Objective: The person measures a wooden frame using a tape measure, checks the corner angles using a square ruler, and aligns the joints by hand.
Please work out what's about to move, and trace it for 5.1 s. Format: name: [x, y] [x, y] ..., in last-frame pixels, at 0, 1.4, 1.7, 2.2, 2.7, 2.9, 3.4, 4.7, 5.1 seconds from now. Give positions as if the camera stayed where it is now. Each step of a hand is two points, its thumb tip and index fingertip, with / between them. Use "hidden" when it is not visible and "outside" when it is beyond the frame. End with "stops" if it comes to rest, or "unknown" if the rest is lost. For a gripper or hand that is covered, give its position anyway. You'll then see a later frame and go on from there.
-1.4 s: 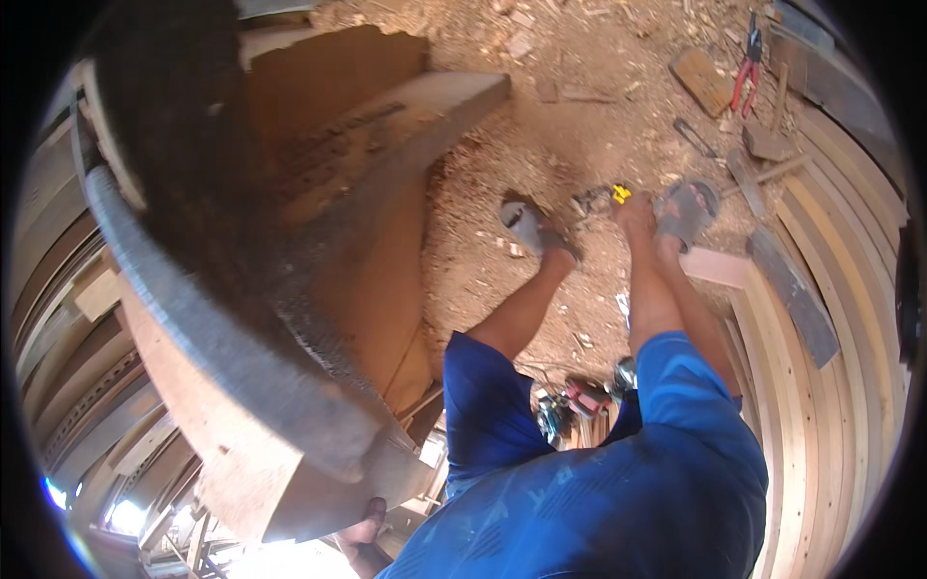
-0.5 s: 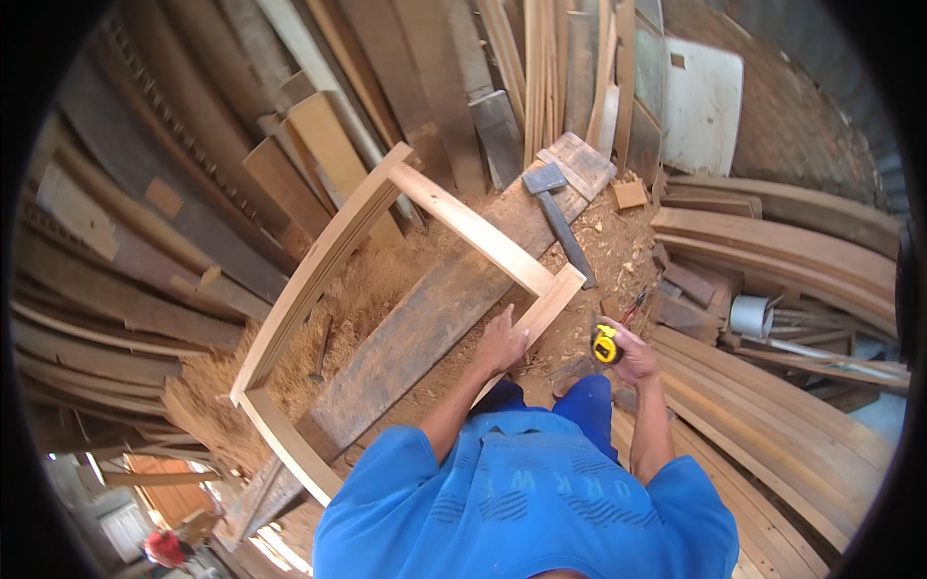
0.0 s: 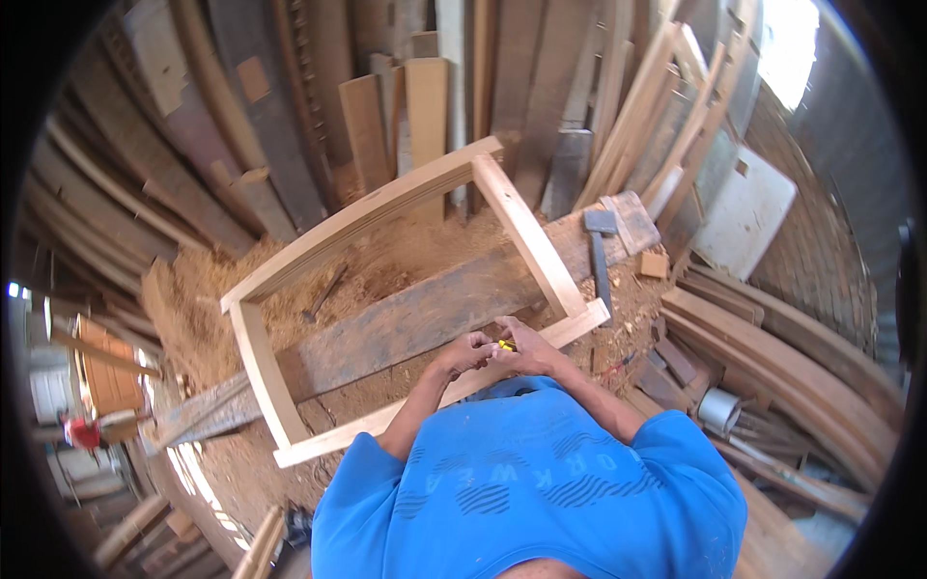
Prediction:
yellow and black tape measure: [505, 347] [557, 286] [610, 272] [607, 276] [602, 272] [570, 248] [530, 179] [526, 161] [527, 167]
left hand: [499, 346]/[496, 349] [381, 421]/[394, 413] [402, 414]/[395, 402] [391, 413]/[398, 401] [407, 410]/[402, 406] [396, 411]/[404, 405] [410, 417]/[416, 404] [445, 418]/[404, 426] [430, 424]/[404, 427]
right hand: [498, 352]/[502, 323] [560, 297]/[544, 288] [612, 279]/[598, 274] [610, 284]/[596, 279] [606, 280]/[592, 278] [572, 261]/[558, 257] [534, 186]/[523, 183] [529, 167]/[520, 161] [530, 175]/[519, 174]

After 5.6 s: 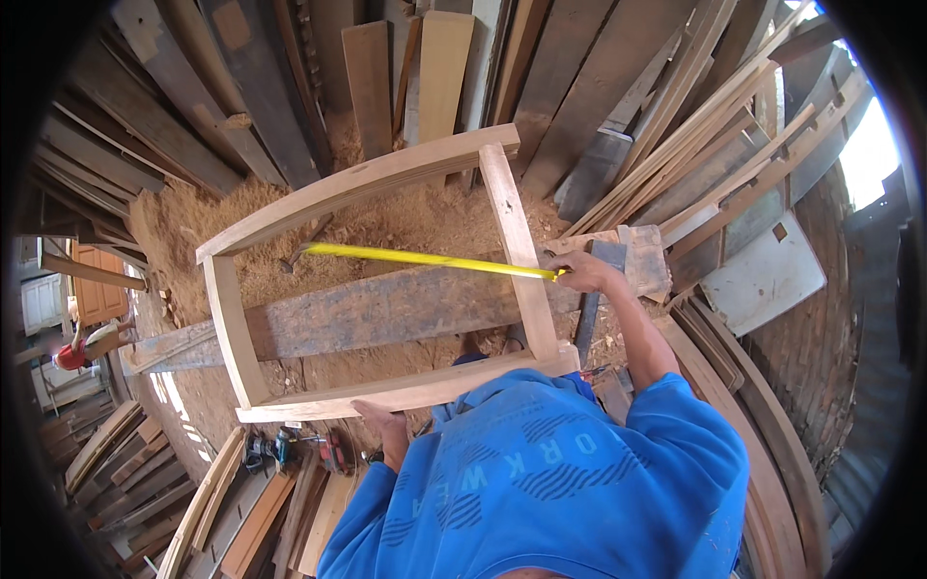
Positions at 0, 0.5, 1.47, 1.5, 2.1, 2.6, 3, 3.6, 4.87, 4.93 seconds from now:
yellow and black tape measure: [559, 274] [581, 308] [549, 288] [549, 288] [552, 289] [552, 289] hidden hidden hidden hidden
rectangular wooden frame: [377, 287] [368, 288] [419, 283] [419, 285] [403, 283] [377, 297] [372, 306] [339, 303] [352, 291] [349, 290]
left hand: [394, 397]/[356, 395] [347, 396]/[344, 413] [532, 354]/[532, 345] [532, 353]/[532, 346] [534, 350]/[529, 334] [533, 360]/[521, 348] [483, 365]/[464, 340] [276, 396]/[268, 419] [270, 402]/[272, 397] [270, 404]/[273, 397]
right hand: [560, 282]/[547, 270] [574, 295]/[573, 284] [547, 290]/[560, 269] [549, 291]/[561, 269] [590, 299]/[599, 285] [543, 296]/[552, 270] [538, 292]/[550, 264] [550, 311]/[581, 281] [581, 304]/[612, 275] [582, 304]/[609, 272]

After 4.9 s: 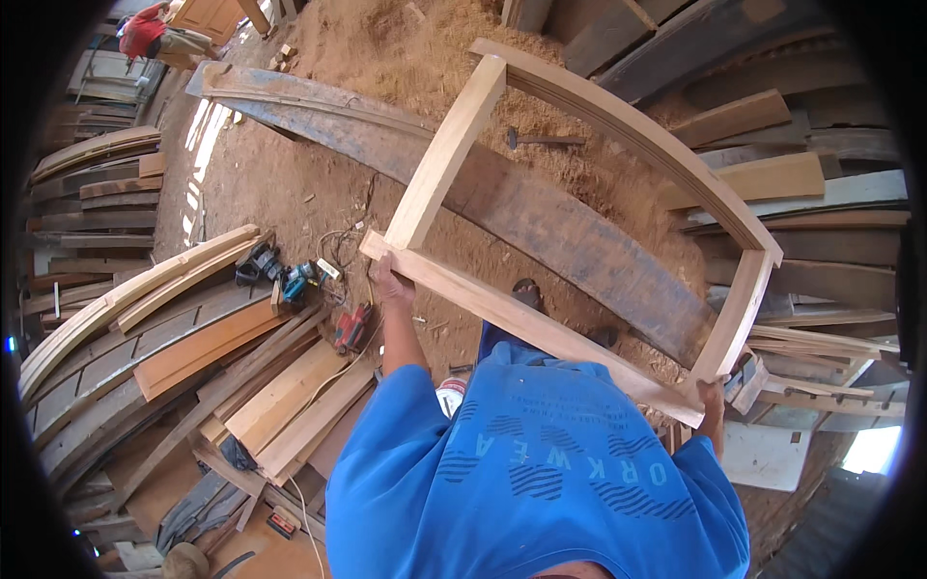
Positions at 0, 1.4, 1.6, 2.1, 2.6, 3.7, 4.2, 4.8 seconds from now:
left hand: [389, 252]/[388, 243] [381, 254]/[391, 238] [382, 253]/[391, 237] [381, 249]/[393, 234] [386, 243]/[394, 237] [440, 189]/[417, 162] [442, 192]/[418, 165] [441, 193]/[414, 169]
right hand: [696, 381]/[723, 375] [694, 381]/[725, 379] [695, 380]/[727, 379] [694, 378]/[727, 376] [695, 373]/[726, 371] [695, 387]/[726, 379] [699, 397]/[701, 397] [694, 405]/[718, 396]

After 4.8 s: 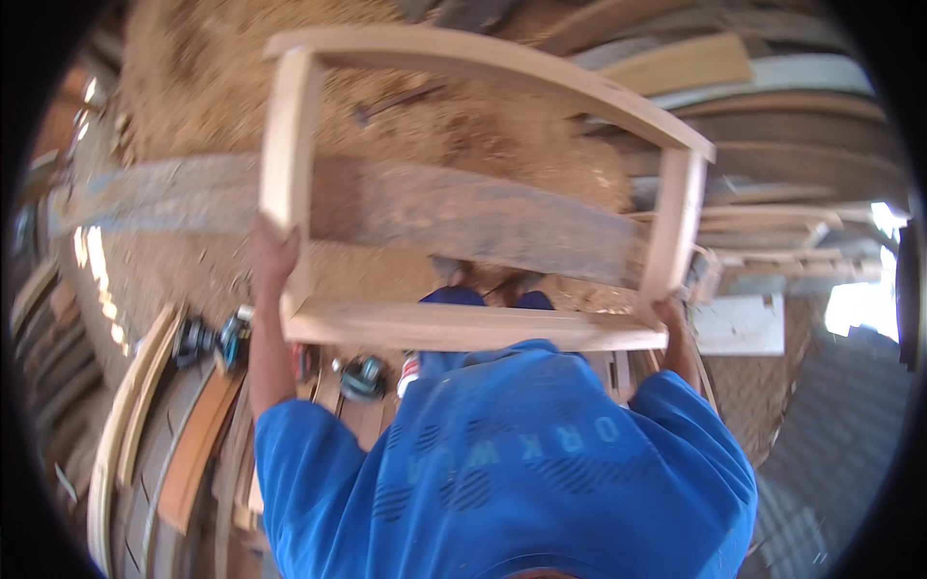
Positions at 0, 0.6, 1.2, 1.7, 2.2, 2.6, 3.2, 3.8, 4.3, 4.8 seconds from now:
rectangular wooden frame: [481, 195] [484, 189] [496, 228] [494, 226] [509, 199] [525, 200] [564, 237] [627, 282] [642, 292] [656, 294]
left hand: [299, 232]/[263, 221] [374, 230]/[345, 204] [543, 297]/[532, 298] [540, 295]/[527, 291] [544, 300]/[528, 286] [541, 312]/[543, 284] [587, 320]/[621, 306] [608, 315]/[645, 304] [600, 318]/[634, 305] [612, 327]/[647, 299]
right hand: [658, 301]/[679, 284] [646, 281]/[660, 277] [650, 282]/[659, 272] [647, 279]/[657, 269] [638, 295]/[658, 287] [585, 336]/[605, 333] [524, 380]/[516, 380] [515, 381]/[509, 382] [552, 348]/[547, 350] [542, 321]/[546, 321]

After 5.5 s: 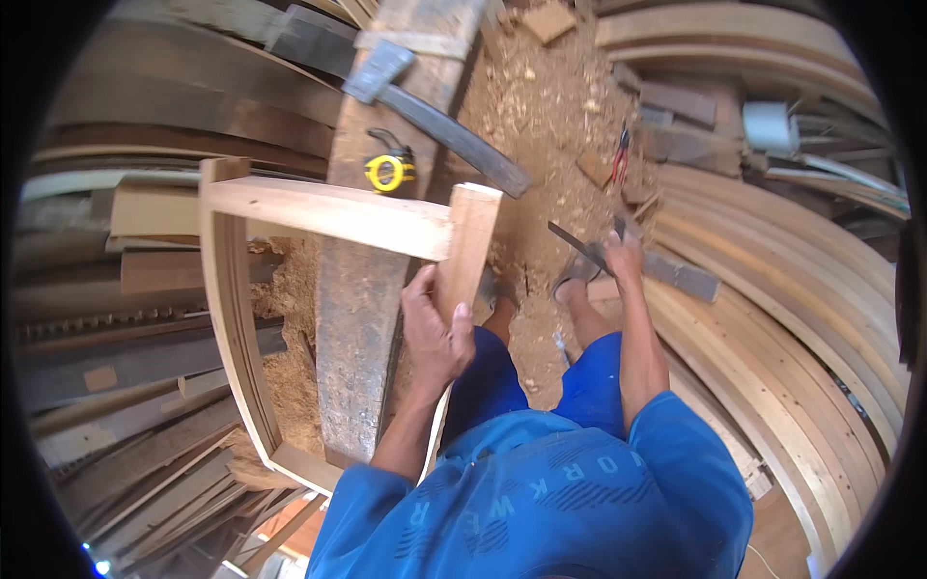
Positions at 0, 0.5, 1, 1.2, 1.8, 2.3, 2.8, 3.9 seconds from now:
rectangular wooden frame: [336, 318] [342, 318] [356, 305] [360, 300] [354, 308] [356, 310] [345, 317] [358, 344]
metal try square: [591, 248] [391, 247] [300, 322] [355, 250] [378, 233] [381, 229] [369, 236] [363, 481]
left hand: [461, 303]/[431, 268] [474, 327]/[452, 276] [378, 297]/[385, 295] [431, 270]/[431, 261] [455, 258]/[458, 258] [460, 252]/[465, 253] [442, 259]/[441, 255] [407, 496]/[431, 495]
right hand: [612, 232]/[615, 231] [504, 274]/[502, 249] [464, 281]/[479, 239] [477, 280]/[491, 241] [463, 279]/[483, 241] [466, 276]/[484, 238] [455, 275]/[471, 228] [404, 472]/[407, 462]

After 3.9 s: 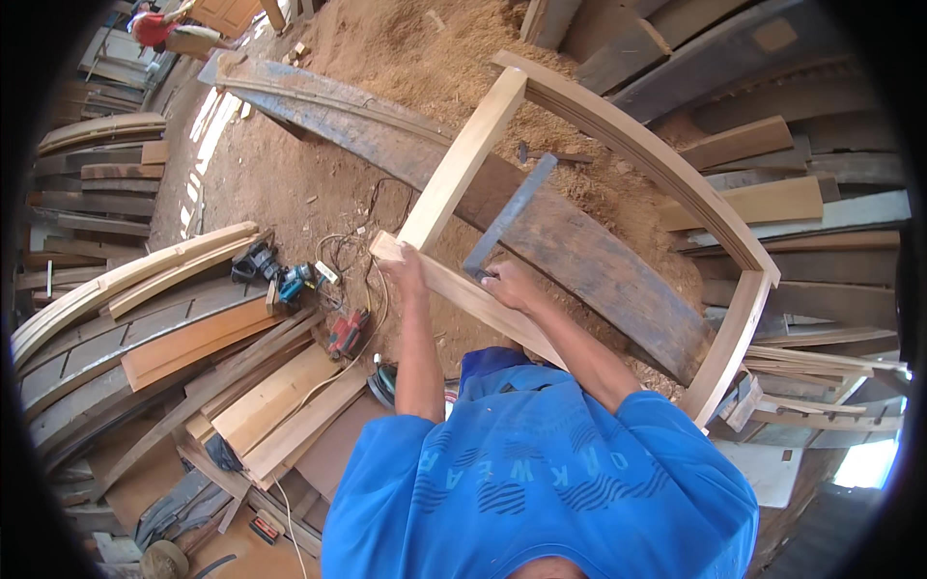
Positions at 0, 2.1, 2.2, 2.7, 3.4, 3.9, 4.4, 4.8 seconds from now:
yellow and black tape measure: [719, 394] [719, 394] [719, 394] [719, 394] [719, 394] [720, 392] [755, 405] [746, 421]
rectangular wooden frame: [587, 239] [598, 238] [594, 236] [595, 249] [601, 253] stops
metal try square: [503, 229] [477, 206] [502, 212] [580, 230] [638, 270] [677, 324] [682, 359] [688, 360]
left hand: [411, 236]/[390, 254] [416, 247]/[393, 256] [417, 247]/[393, 258] [407, 239]/[385, 251] [609, 269]/[615, 285] [656, 366]/[651, 358] [652, 397]/[648, 389] [658, 401]/[653, 391]
right hand: [493, 280]/[496, 280] [458, 264]/[461, 261] [492, 268]/[494, 266] [597, 293]/[595, 275] [624, 310]/[633, 300] [713, 401]/[719, 391] [740, 397]/[753, 397] [732, 414]/[746, 416]

